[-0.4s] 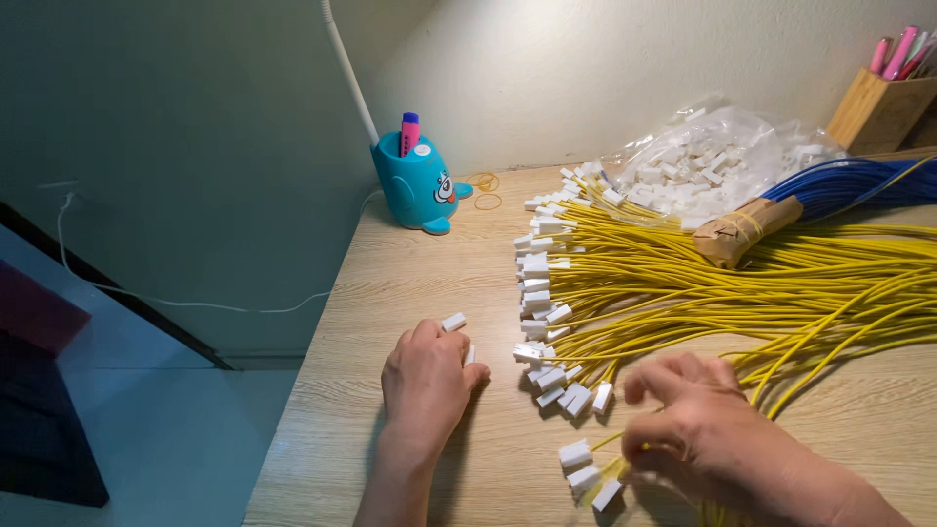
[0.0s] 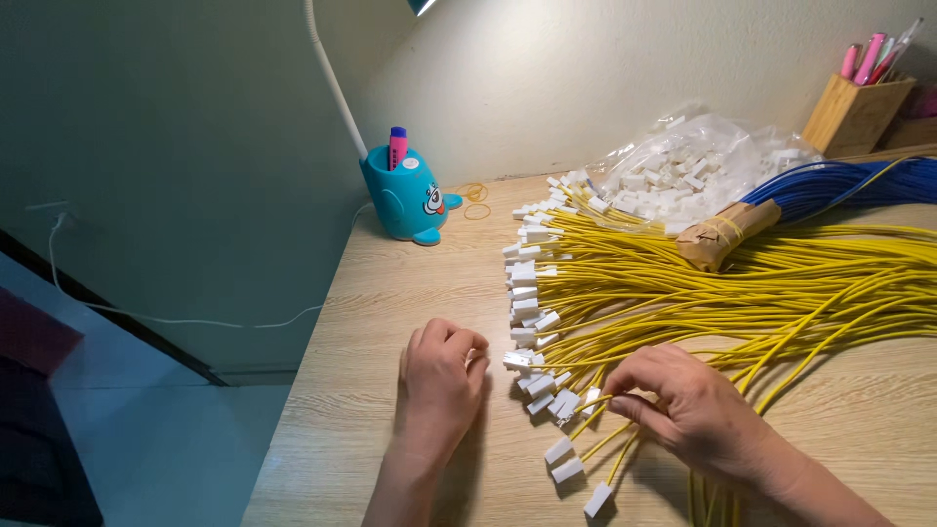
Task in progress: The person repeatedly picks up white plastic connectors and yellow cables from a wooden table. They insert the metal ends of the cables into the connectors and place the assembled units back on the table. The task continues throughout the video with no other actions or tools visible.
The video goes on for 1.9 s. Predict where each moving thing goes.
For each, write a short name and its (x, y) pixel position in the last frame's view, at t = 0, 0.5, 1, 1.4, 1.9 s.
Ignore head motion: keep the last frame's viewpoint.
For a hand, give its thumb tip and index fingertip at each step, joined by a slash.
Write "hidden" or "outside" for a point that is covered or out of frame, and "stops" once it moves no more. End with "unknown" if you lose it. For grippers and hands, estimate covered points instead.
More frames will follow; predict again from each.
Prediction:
white plastic connector: (501, 362) (565, 361) stops
yellow cable with metal tip: (600, 400) (659, 332) (628, 369) (644, 361) (643, 365)
left hand: (485, 358)/(484, 354) (562, 359)/(565, 339) (558, 359)/(549, 352) (566, 367)/(553, 355) (565, 368)/(562, 350)
right hand: (609, 404)/(612, 398) (666, 357)/(660, 340) (649, 378)/(647, 375) (670, 371)/(664, 359) (672, 373)/(663, 366)

